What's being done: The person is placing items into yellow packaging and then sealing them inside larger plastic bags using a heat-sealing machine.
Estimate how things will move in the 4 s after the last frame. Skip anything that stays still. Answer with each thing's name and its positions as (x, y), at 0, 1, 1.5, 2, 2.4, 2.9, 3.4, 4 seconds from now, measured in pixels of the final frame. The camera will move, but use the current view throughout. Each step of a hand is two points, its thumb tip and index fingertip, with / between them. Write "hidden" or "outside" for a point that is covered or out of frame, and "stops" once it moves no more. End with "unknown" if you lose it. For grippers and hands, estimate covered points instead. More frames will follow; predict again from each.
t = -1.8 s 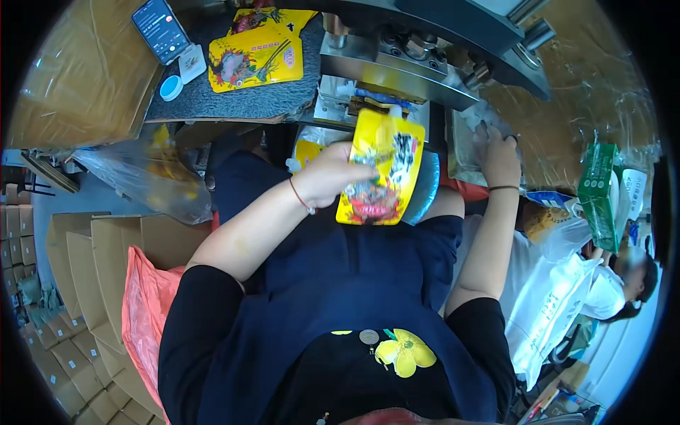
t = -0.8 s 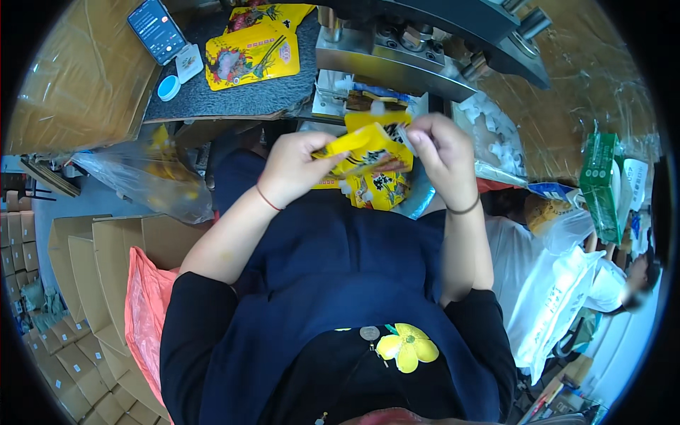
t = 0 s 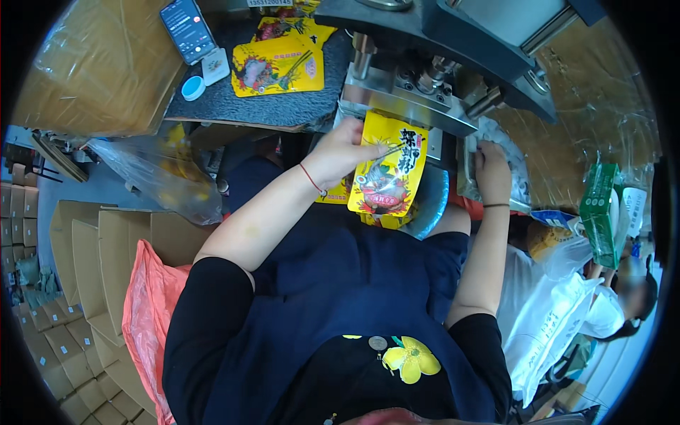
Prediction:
yellow printed pouch: (278, 69) (394, 201) (388, 163) (388, 164) (388, 164) hidden hidden hidden
yellow printed pouch: hidden (292, 84) (292, 84) (303, 115) (385, 175) (400, 195) (387, 165) (387, 165)
yellow printed pouch: hidden (280, 65) (280, 65) (280, 65) (280, 65) (280, 65) (277, 67) (387, 176)
white plastic spout: hidden hidden hidden (492, 158) (440, 157) hidden hidden hidden
white plastic spout: hidden hidden hidden hidden hidden hidden (454, 174) (433, 151)
left hand: (378, 142)/(377, 132) (392, 199)/(397, 198) (389, 159)/(399, 150) (296, 126)/(309, 115) (369, 182)/(367, 181) (392, 207)/(405, 194) (303, 84)/(288, 55) (371, 183)/(369, 178)
right hand: (476, 155)/(481, 144) (432, 157)/(428, 156) (478, 151)/(481, 139) (485, 159)/(493, 146) (437, 159)/(437, 147) (480, 148)/(471, 142) (453, 174)/(455, 164) (421, 154)/(428, 150)

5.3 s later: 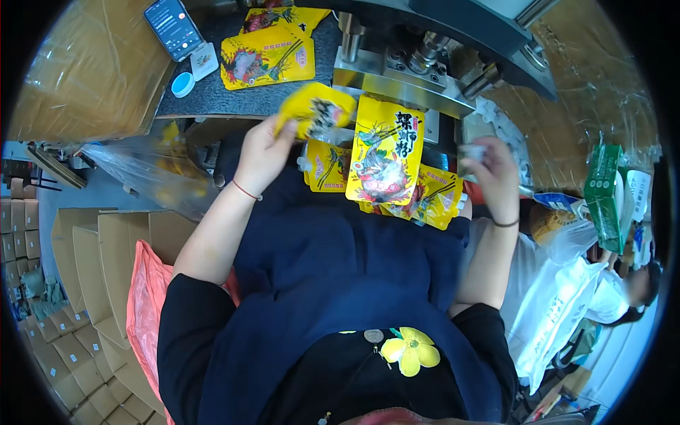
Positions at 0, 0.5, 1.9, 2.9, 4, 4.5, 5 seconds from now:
yellow printed pouch: (313, 113) (395, 194) (417, 200) hidden hidden hidden hidden
yellow printed pouch: (268, 60) (268, 60) (380, 173) (393, 175) (390, 145) hidden hidden
yellow printed pouch: hidden hidden (270, 61) (270, 61) (370, 177) (383, 193) (395, 194)
white plastic spout: hidden hidden hidden hidden (492, 135) (489, 167) (413, 145)
left hand: (302, 130)/(308, 121) (391, 188)/(397, 188) (373, 174)/(381, 173) (388, 175)/(397, 168) (368, 195)/(377, 187) (366, 192)/(370, 186) (395, 189)/(396, 188)
right hand: (465, 160)/(473, 140) (429, 144)/(425, 141) (418, 133)/(420, 127) (486, 138)/(493, 124) (490, 138)/(495, 127) (485, 168)/(487, 158) (426, 148)/(427, 146)

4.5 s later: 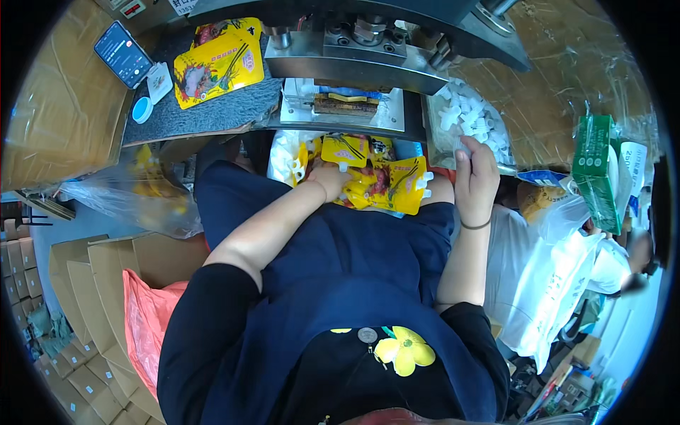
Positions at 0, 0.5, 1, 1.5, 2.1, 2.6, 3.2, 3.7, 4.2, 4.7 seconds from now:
yellow printed pouch: (359, 185) (359, 193) (368, 187) (345, 147) (346, 149) hidden hidden hidden hidden hidden
yellow printed pouch: (219, 72) (219, 72) (219, 72) (219, 72) (239, 121) (345, 166) (353, 176) (340, 147) (341, 158) (323, 167)
white plastic spout: (463, 148) (371, 139) (392, 138) hidden hidden hidden hidden hidden hidden hidden
left hand: (341, 187)/(346, 180) (359, 187)/(363, 185) (364, 198)/(374, 187) (342, 148)/(354, 131) (238, 133)/(239, 108) (331, 178)/(328, 171) (350, 177)/(362, 166) (261, 89)/(241, 79) (331, 143)/(342, 139) (310, 158)/(320, 140)
right hand: (459, 150)/(461, 138) (384, 140)/(387, 136) (404, 140)/(394, 124) (444, 124)/(444, 113) (463, 128)/(466, 111) (437, 125)/(440, 111) (445, 114)/(444, 97) (445, 120)/(448, 107) stops

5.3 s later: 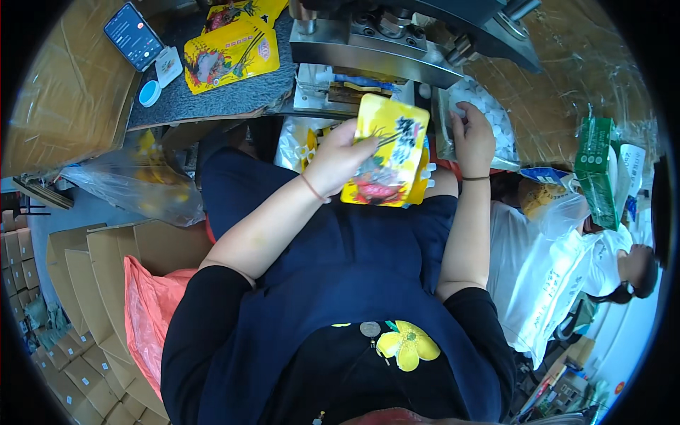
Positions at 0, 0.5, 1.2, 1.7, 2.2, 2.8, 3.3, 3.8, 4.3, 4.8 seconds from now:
yellow printed pouch: (385, 151) (249, 191) (159, 212) (181, 181) (173, 225) (345, 214) (459, 183) hidden hidden hidden
yellow printed pouch: (232, 58) (232, 58) (232, 58) (232, 58) (232, 58) (232, 58) (232, 58) (230, 60) (236, 74) (332, 131)
small yellow packaging scrap: hidden hidden hidden (144, 180) (176, 169) hidden hidden hidden hidden hidden
left hand: (375, 140)/(383, 129) (238, 191)/(245, 174) (144, 198)/(151, 197) (168, 174)/(167, 173) (160, 200)/(166, 194) (352, 170)/(356, 157) (293, 113)/(279, 83) (268, 105)/(253, 77) (268, 109)/(254, 84) (316, 144)/(315, 137)
right hand: (455, 114)/(460, 106) (430, 109)/(423, 87) (457, 122)/(452, 110) (443, 157)/(438, 151) (367, 186)/(359, 176) (372, 207)/(398, 181) (478, 178)/(475, 174) (504, 142)/(500, 134) (498, 152)/(494, 144) (437, 186)/(435, 179)

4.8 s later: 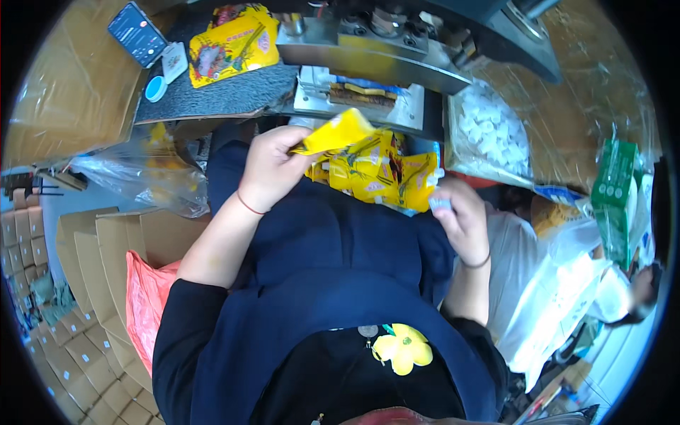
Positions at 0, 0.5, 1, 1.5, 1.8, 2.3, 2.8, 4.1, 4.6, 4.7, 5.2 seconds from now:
yellow printed pouch: (333, 135) (383, 186) (379, 188) (365, 143) (366, 144) (366, 144) hidden hidden hidden hidden hidden
yellow printed pouch: (234, 51) (234, 51) (234, 51) (234, 51) (248, 72) (363, 169) (365, 153) (334, 144) hidden hidden hidden
yellow printed pouch: hidden hidden hidden hidden hidden (227, 54) (227, 54) (371, 193) (375, 193) stops
white plastic spout: (440, 203) (425, 137) (405, 135) hidden hidden hidden hidden hidden hidden hidden hidden
white plastic spout: hidden hidden hidden hidden (487, 125) (381, 114) (380, 92) hidden hidden hidden hidden
white plastic spout: hidden hidden hidden hidden hidden hidden hidden (404, 141) (410, 147) (429, 135) (411, 143)
left hand: (314, 148)/(314, 141) (374, 188)/(377, 186) (371, 195)/(380, 188) (339, 118)/(335, 104) (262, 99)/(254, 68) (347, 167)/(348, 168) (360, 159)/(375, 144) (369, 185)/(381, 185) (377, 187)/(389, 182) (375, 187)/(380, 184) (376, 192)/(387, 187)
right hand: (440, 199)/(439, 192) (423, 126)/(423, 127) (459, 128)/(458, 114) (468, 132)/(468, 116) (479, 129)/(485, 117) (389, 121)/(387, 112) (477, 135)/(477, 115) (417, 133)/(409, 133) (418, 144)/(413, 141) (431, 133)/(426, 128) (436, 132)/(432, 120)

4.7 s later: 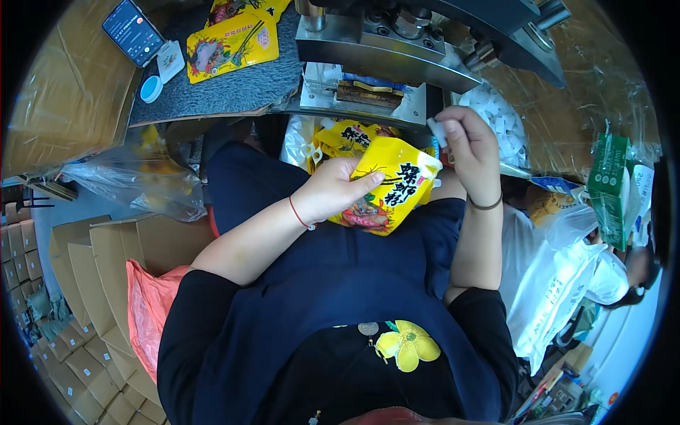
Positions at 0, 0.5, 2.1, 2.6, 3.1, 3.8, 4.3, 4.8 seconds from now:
yellow printed pouch: (233, 48) (233, 48) (381, 178) (371, 136) (371, 136) hidden hidden hidden
yellow printed pouch: hidden hidden (227, 51) (228, 48) (333, 137) (372, 152) (365, 151) (383, 197)
white plastic spout: (437, 131) (418, 139) hidden hidden hidden hidden hidden hidden
left hand: (384, 182)/(387, 178) (386, 187)/(395, 181) (374, 186)/(384, 174) (281, 64)/(258, 35) (317, 144)/(313, 138) (370, 155)/(380, 146) (353, 167)/(350, 162) (380, 195)/(388, 189)
right hand: (440, 129)/(434, 124) (443, 128)/(438, 116) (446, 116)/(442, 105) (466, 125)/(467, 110) (402, 131)/(402, 127) (470, 125)/(472, 112) (426, 132)/(427, 123) (430, 146)/(421, 135)

